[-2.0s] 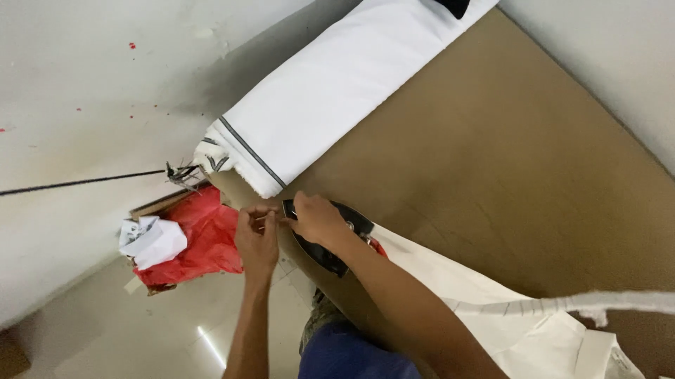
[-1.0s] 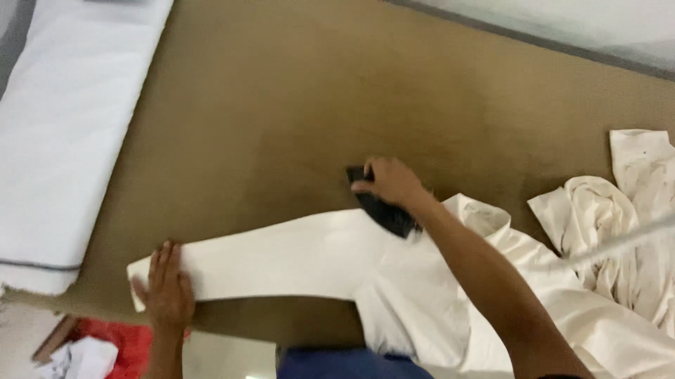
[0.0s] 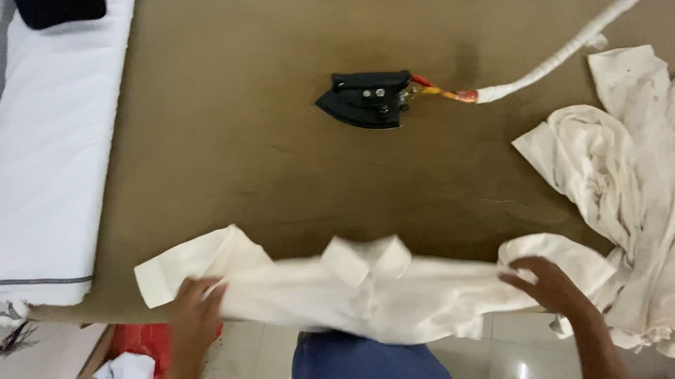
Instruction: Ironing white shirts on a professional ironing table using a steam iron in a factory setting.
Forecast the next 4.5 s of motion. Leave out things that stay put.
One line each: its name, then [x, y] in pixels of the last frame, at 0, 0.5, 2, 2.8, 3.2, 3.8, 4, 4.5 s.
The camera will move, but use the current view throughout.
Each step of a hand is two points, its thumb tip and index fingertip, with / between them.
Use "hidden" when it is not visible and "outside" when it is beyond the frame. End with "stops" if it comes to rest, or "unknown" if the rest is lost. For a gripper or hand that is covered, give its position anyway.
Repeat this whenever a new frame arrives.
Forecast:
black steam iron: [364, 101] [364, 101] [364, 101] [364, 101] [361, 69] [317, 124] [305, 136] [367, 244]
cream white collared shirt: [364, 300] [332, 236] [335, 256] [324, 209] [320, 217] [320, 217] [320, 217] [323, 234]
left hand: [224, 288]/[223, 282] [181, 149]/[165, 144] [218, 288]/[201, 281] [305, 144]/[297, 135] [293, 146]/[285, 129] [291, 150]/[265, 123] [275, 148]/[267, 133] [324, 157]/[307, 154]
right hand: [507, 277]/[511, 267] [479, 149]/[491, 143] [440, 264]/[449, 258] [339, 121]/[340, 99] [342, 56]/[360, 56] [286, 107]/[311, 103] [274, 114]/[287, 106] [343, 225]/[365, 214]

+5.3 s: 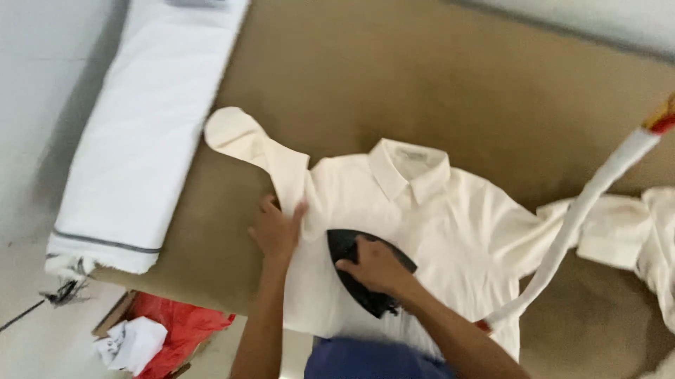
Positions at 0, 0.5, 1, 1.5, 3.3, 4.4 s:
black steam iron: [369, 271] [313, 278] [481, 285] [525, 332] [591, 296] [531, 346]
cream white collared shirt: [401, 279] [401, 279] [401, 279] [389, 270] [403, 191] [419, 202]
left hand: [305, 195]/[276, 194] [252, 221]/[260, 218] [422, 249]/[423, 241] [525, 231]/[518, 219] [526, 306]/[531, 277] [386, 319]/[382, 322]
right hand: [339, 258]/[359, 241] [269, 283]/[294, 269] [475, 265]/[484, 271] [517, 319]/[524, 316] [577, 282]/[586, 276] [497, 348]/[511, 328]

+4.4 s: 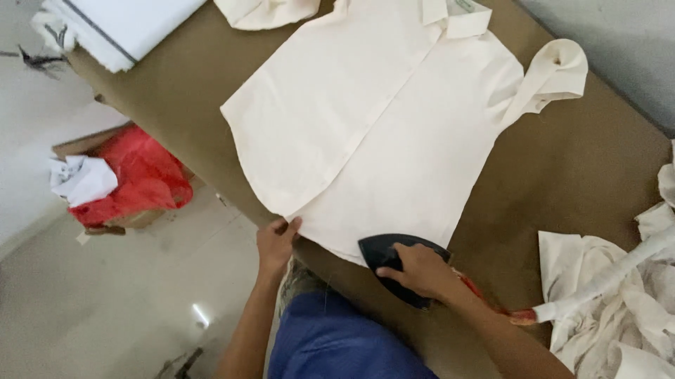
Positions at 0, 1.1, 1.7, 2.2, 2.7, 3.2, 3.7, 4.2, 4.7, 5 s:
black steam iron: [405, 268] [382, 291] [525, 267] [499, 242] [507, 243] [346, 118] [267, 178] [236, 172] [218, 123] [228, 126]
cream white collared shirt: [380, 132] [377, 127] [378, 125] [365, 104] [366, 111] [370, 94] [357, 100] [349, 114] [348, 95] [363, 107]
left hand: [299, 216]/[296, 223] [289, 218]/[247, 203] [379, 280]/[382, 269] [280, 183]/[284, 181] [281, 228]/[292, 218] [285, 215]/[290, 213] [250, 151]/[253, 155] [230, 113]/[226, 114] [210, 63]/[202, 66] [314, 14]/[311, 17]
right hand: [376, 263]/[400, 261] [362, 278]/[381, 269] [478, 230]/[506, 221] [281, 232]/[290, 214] [513, 235]/[546, 252] [352, 105]/[371, 118] [267, 166]/[291, 186] [219, 166]/[251, 173] [198, 109]/[228, 113] [197, 130]/[224, 133]

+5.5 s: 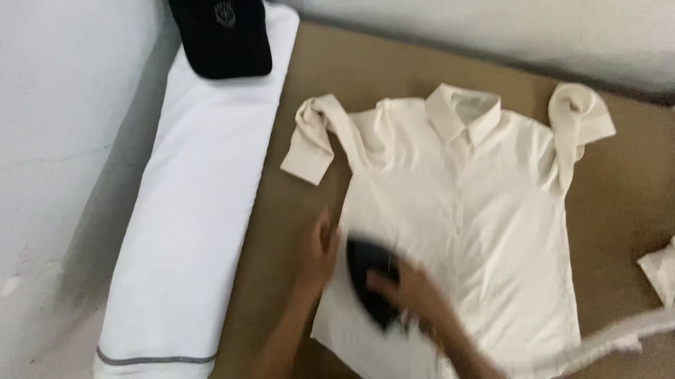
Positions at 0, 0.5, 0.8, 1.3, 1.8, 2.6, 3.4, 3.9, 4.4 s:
black steam iron: [378, 281] [351, 348] [420, 288] [534, 316] [595, 377] [657, 316] hidden hidden hidden
cream white collared shirt: [456, 247] [456, 247] [456, 247] [456, 247] [456, 247] outside outside outside outside
left hand: [337, 239]/[328, 222] [292, 347]/[290, 350] [311, 374]/[310, 366] outside [410, 337]/[406, 322] outside/[328, 359] outside outside outside
right hand: [365, 285]/[374, 274] [324, 351]/[344, 340] [396, 276]/[411, 275] [518, 307]/[527, 309] [597, 370]/[589, 353] outside outside outside outside

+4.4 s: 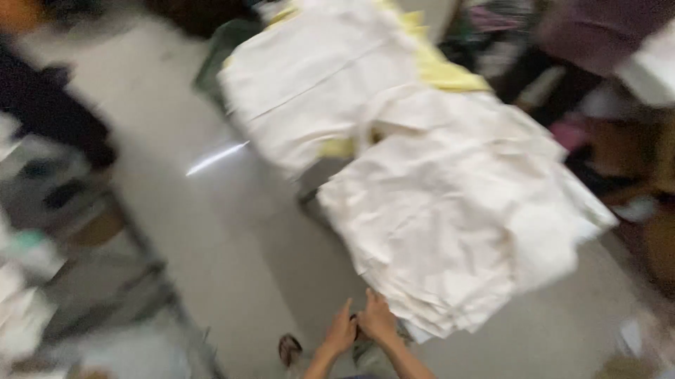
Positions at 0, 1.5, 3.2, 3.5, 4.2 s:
left hand: [360, 319]/[355, 302] outside outside outside outside
right hand: [360, 319]/[372, 293] outside outside outside outside

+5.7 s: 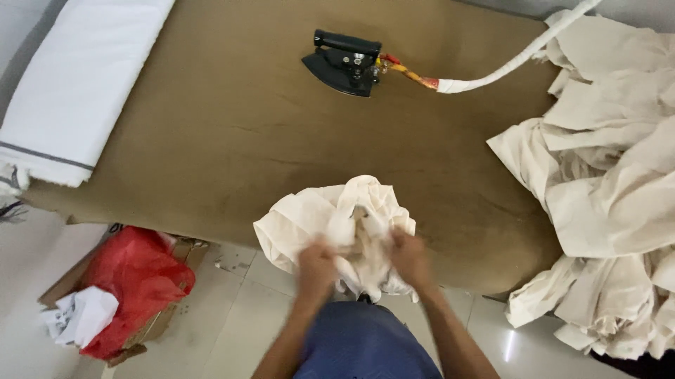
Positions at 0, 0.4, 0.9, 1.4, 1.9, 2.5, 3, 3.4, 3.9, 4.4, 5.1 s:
cream white collared shirt: [340, 234] [341, 234] [342, 233] [314, 257] [281, 339] [245, 244] [272, 180] [278, 174] stops
left hand: [336, 253]/[326, 258] [360, 259]/[348, 263] [307, 285]/[306, 287] [237, 308]/[256, 300] outside [95, 160]/[63, 166] [225, 124]/[206, 127] [216, 125]/[193, 130] [214, 122]/[190, 129] [212, 103]/[192, 117] [205, 113]/[198, 130]
right hand: [381, 247]/[394, 247] [374, 243]/[394, 254] [398, 251]/[406, 261] [338, 267]/[351, 237] [368, 294]/[361, 288] [441, 206]/[434, 205] [458, 215]/[452, 200] [479, 157]/[483, 167] [492, 165]/[493, 173] [495, 160]/[494, 155] [486, 159]/[486, 151]

